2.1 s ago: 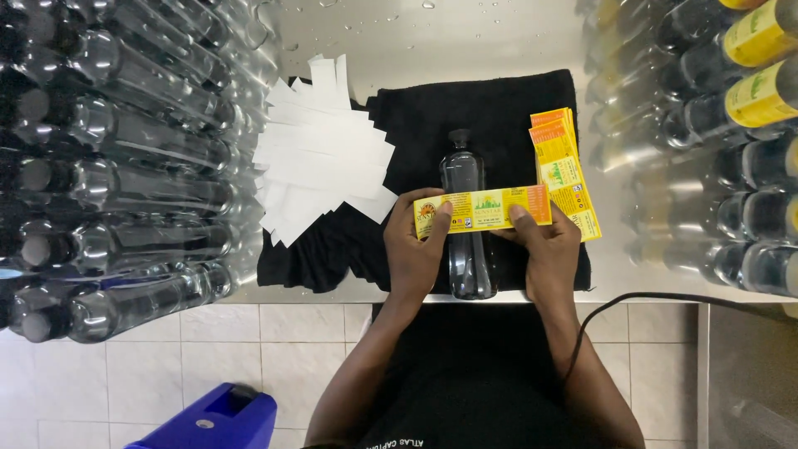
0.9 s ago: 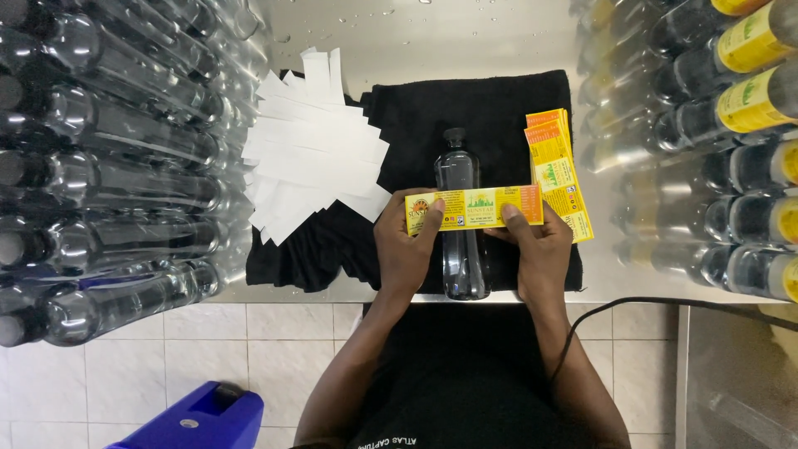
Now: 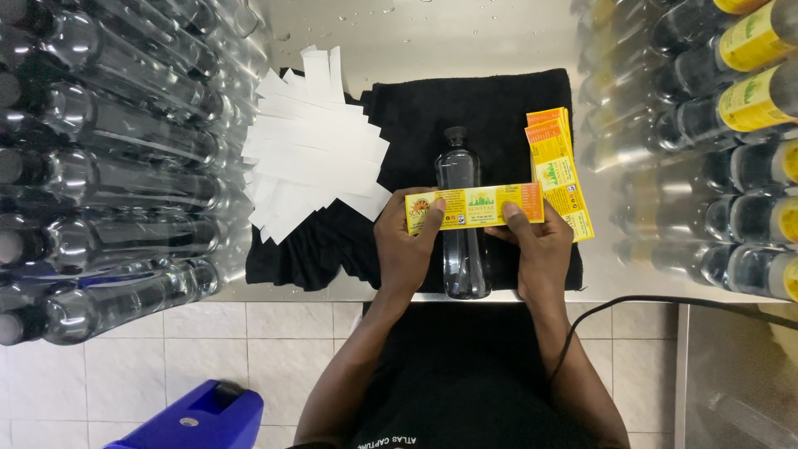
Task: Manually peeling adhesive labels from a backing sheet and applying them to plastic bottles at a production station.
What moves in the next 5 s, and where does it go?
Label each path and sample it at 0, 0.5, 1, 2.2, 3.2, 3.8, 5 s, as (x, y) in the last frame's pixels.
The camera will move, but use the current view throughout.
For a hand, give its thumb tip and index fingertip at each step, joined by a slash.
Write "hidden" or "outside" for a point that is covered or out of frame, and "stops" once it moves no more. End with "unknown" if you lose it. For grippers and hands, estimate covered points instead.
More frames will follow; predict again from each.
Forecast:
clear plastic bottle with black cap: (463, 216) (463, 216) (463, 217) (527, 257) (485, 302) (476, 333) (504, 266)
yellow adhesive label: (475, 207) (476, 207) (476, 208) (517, 276) (482, 299) (476, 331) (509, 280)
left hand: (450, 203)/(437, 195) (450, 204)/(441, 200) (450, 205)/(443, 206) (466, 334)/(462, 280) (423, 286)/(469, 244) (430, 309)/(497, 297) (444, 299)/(494, 245)
right hand: (506, 207)/(510, 199) (506, 206)/(509, 200) (494, 207)/(502, 212) (489, 297)/(515, 255) (494, 318)/(557, 333) (480, 335)/(540, 332) (496, 330)/(549, 273)

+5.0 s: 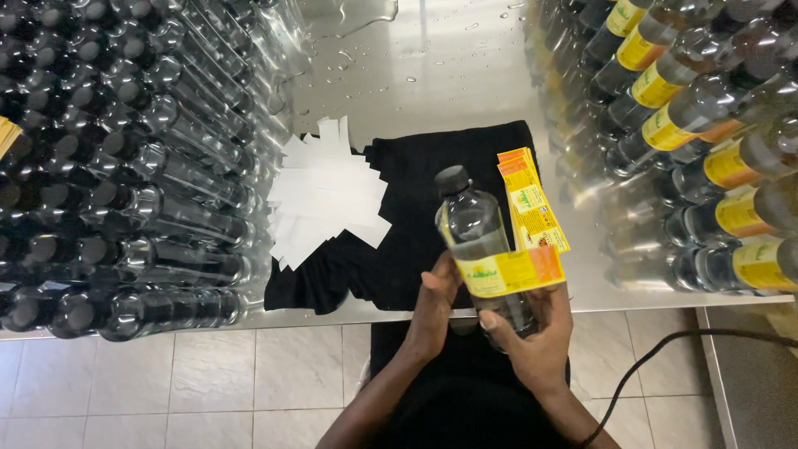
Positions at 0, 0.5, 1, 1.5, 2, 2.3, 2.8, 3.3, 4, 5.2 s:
clear plastic bottle with black cap: (483, 256) (480, 251) (466, 259) (460, 258) (458, 260) (462, 264) (468, 261) (467, 258) (464, 255) (462, 252)
yellow adhesive label: (490, 272) (490, 265) (480, 265) (469, 271) (467, 278) (463, 281) (463, 275) (464, 269) (467, 261) (466, 255)
left hand: (434, 281)/(477, 247) (489, 270)/(477, 225) (471, 263)/(456, 219) (470, 272)/(456, 225) (456, 266)/(470, 219) (485, 296)/(472, 214) (490, 293)/(476, 225) (492, 280)/(476, 221) (481, 260)/(469, 213) (504, 262)/(474, 229)
right hand: (484, 318)/(527, 268) (484, 310)/(519, 270) (516, 275)/(520, 266) (519, 294)/(492, 248) (488, 305)/(496, 260) (489, 309)/(513, 255) (484, 315)/(527, 260) (480, 315)/(533, 261) (471, 311)/(528, 265) (477, 302)/(531, 264)

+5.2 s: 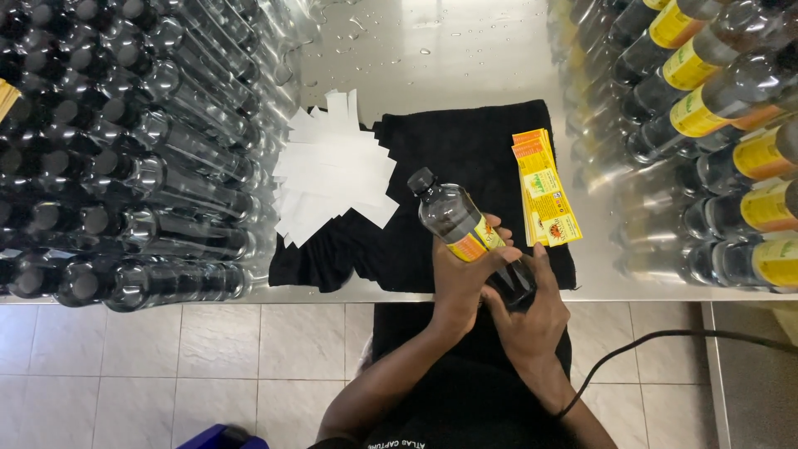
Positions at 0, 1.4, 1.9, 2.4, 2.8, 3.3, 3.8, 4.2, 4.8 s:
clear plastic bottle with black cap: (470, 237) (715, 164) (707, 158) stops
yellow adhesive label: (474, 241) (699, 174) (695, 162) stops
clear plastic bottle with black cap: hidden hidden hidden hidden hidden hidden hidden outside (448, 204)
left hand: (514, 250)/(484, 214) (542, 278)/(523, 222) (529, 263)/(524, 223) (573, 383)/(599, 292) (477, 73)/(435, 14) unknown
right hand: (482, 289)/(540, 252) (649, 187)/(704, 196) (656, 208)/(706, 196) (655, 291)/(607, 201) (520, 269)/(494, 236) (556, 253)/(537, 246) (546, 274)/(539, 259) (541, 255)/(543, 232) (553, 262)/(538, 230)

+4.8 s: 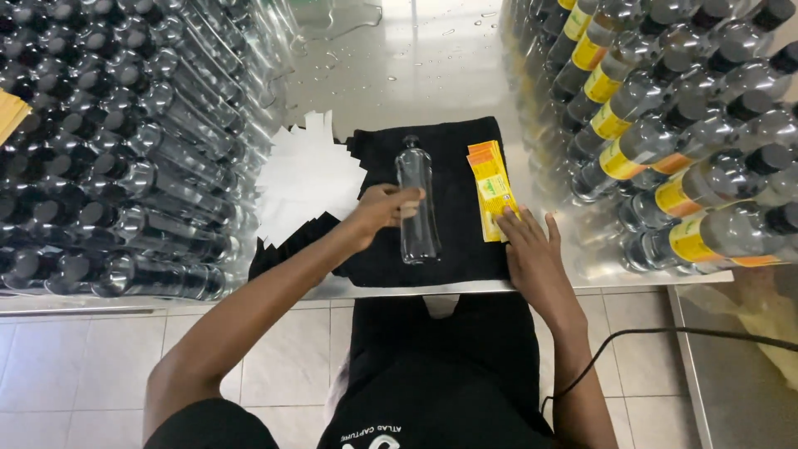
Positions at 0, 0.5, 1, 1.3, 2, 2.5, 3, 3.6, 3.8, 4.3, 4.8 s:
yellow adhesive label: (494, 193) (500, 195) (491, 201) (486, 212) (481, 269) (483, 245) (475, 256) (469, 245) (471, 270) (530, 220) (424, 240)
white label backing strip: hidden hidden (494, 201) (491, 213) (487, 271) (489, 247) (482, 253) (472, 243) (471, 275) (318, 173) (320, 172)
left hand: (424, 187)/(408, 192) (437, 193)/(407, 196) (390, 170)/(408, 159) (416, 197)/(418, 192) (461, 238)/(466, 227) (434, 229)/(439, 218) (452, 242)/(450, 205) (474, 275)/(470, 235) (447, 264)/(466, 244) (254, 156)/(260, 146) (393, 230)/(404, 206)
right hand: (511, 249)/(496, 221) (522, 230)/(514, 215) (532, 231)/(537, 217) (516, 237)/(534, 218) (463, 251)/(474, 234) (502, 251)/(505, 253) (488, 250)/(492, 235) (478, 258)/(477, 254) (467, 270)/(466, 261) (562, 244)/(571, 232) (423, 290)/(404, 287)

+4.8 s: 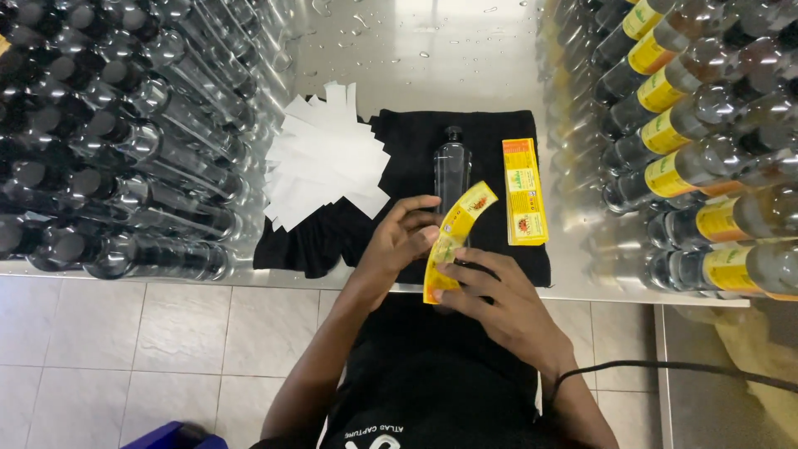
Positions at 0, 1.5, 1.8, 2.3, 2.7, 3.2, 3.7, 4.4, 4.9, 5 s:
clear plastic bottle with black cap: (453, 187) (466, 207) (475, 205) (464, 209) (457, 211) stops
yellow adhesive label: (450, 239) (396, 197) (399, 199) (421, 197) (463, 211) (469, 208) (469, 209) (465, 206) stops
left hand: (431, 232)/(436, 203) (366, 206)/(364, 201) (369, 208)/(366, 203) (394, 209)/(390, 202) (432, 214)/(429, 208) (443, 208)/(436, 203) (439, 204)/(434, 204) (436, 202)/(430, 204) stops
right hand: (457, 300)/(439, 295) (464, 258)/(488, 220) (456, 247)/(497, 206) (445, 248)/(476, 209) (464, 243)/(490, 217) (494, 201)/(490, 209) (488, 202)/(494, 210) (487, 200)/(494, 209) stops

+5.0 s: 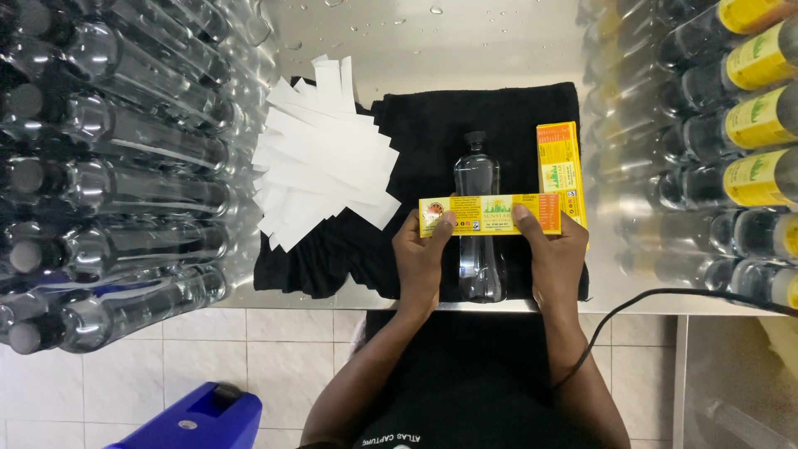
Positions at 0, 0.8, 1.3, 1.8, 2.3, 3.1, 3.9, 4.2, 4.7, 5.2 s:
clear plastic bottle with black cap: (478, 220) (478, 220) (478, 220) (478, 220) (478, 218) (529, 234) (456, 306) (453, 313) (452, 320) (466, 275)
yellow adhesive label: (490, 215) (490, 215) (490, 213) (490, 213) (486, 211) (520, 269) (465, 320) (463, 328) (467, 340) (478, 309)
left hand: (455, 215)/(448, 214) (456, 215)/(450, 216) (457, 214)/(449, 215) (455, 213)/(448, 215) (461, 216)/(449, 195) (465, 288)/(428, 250) (414, 289)/(447, 257) (397, 303)/(462, 278) (394, 317)/(479, 283) (409, 311)/(489, 269)
right hand: (516, 205)/(521, 217) (516, 202)/(524, 211) (514, 200)/(522, 211) (514, 202)/(523, 211) (501, 210)/(511, 220) (473, 302)/(509, 266) (473, 312)/(516, 287) (466, 332)/(503, 294) (459, 345)/(488, 295) (457, 341)/(479, 300)

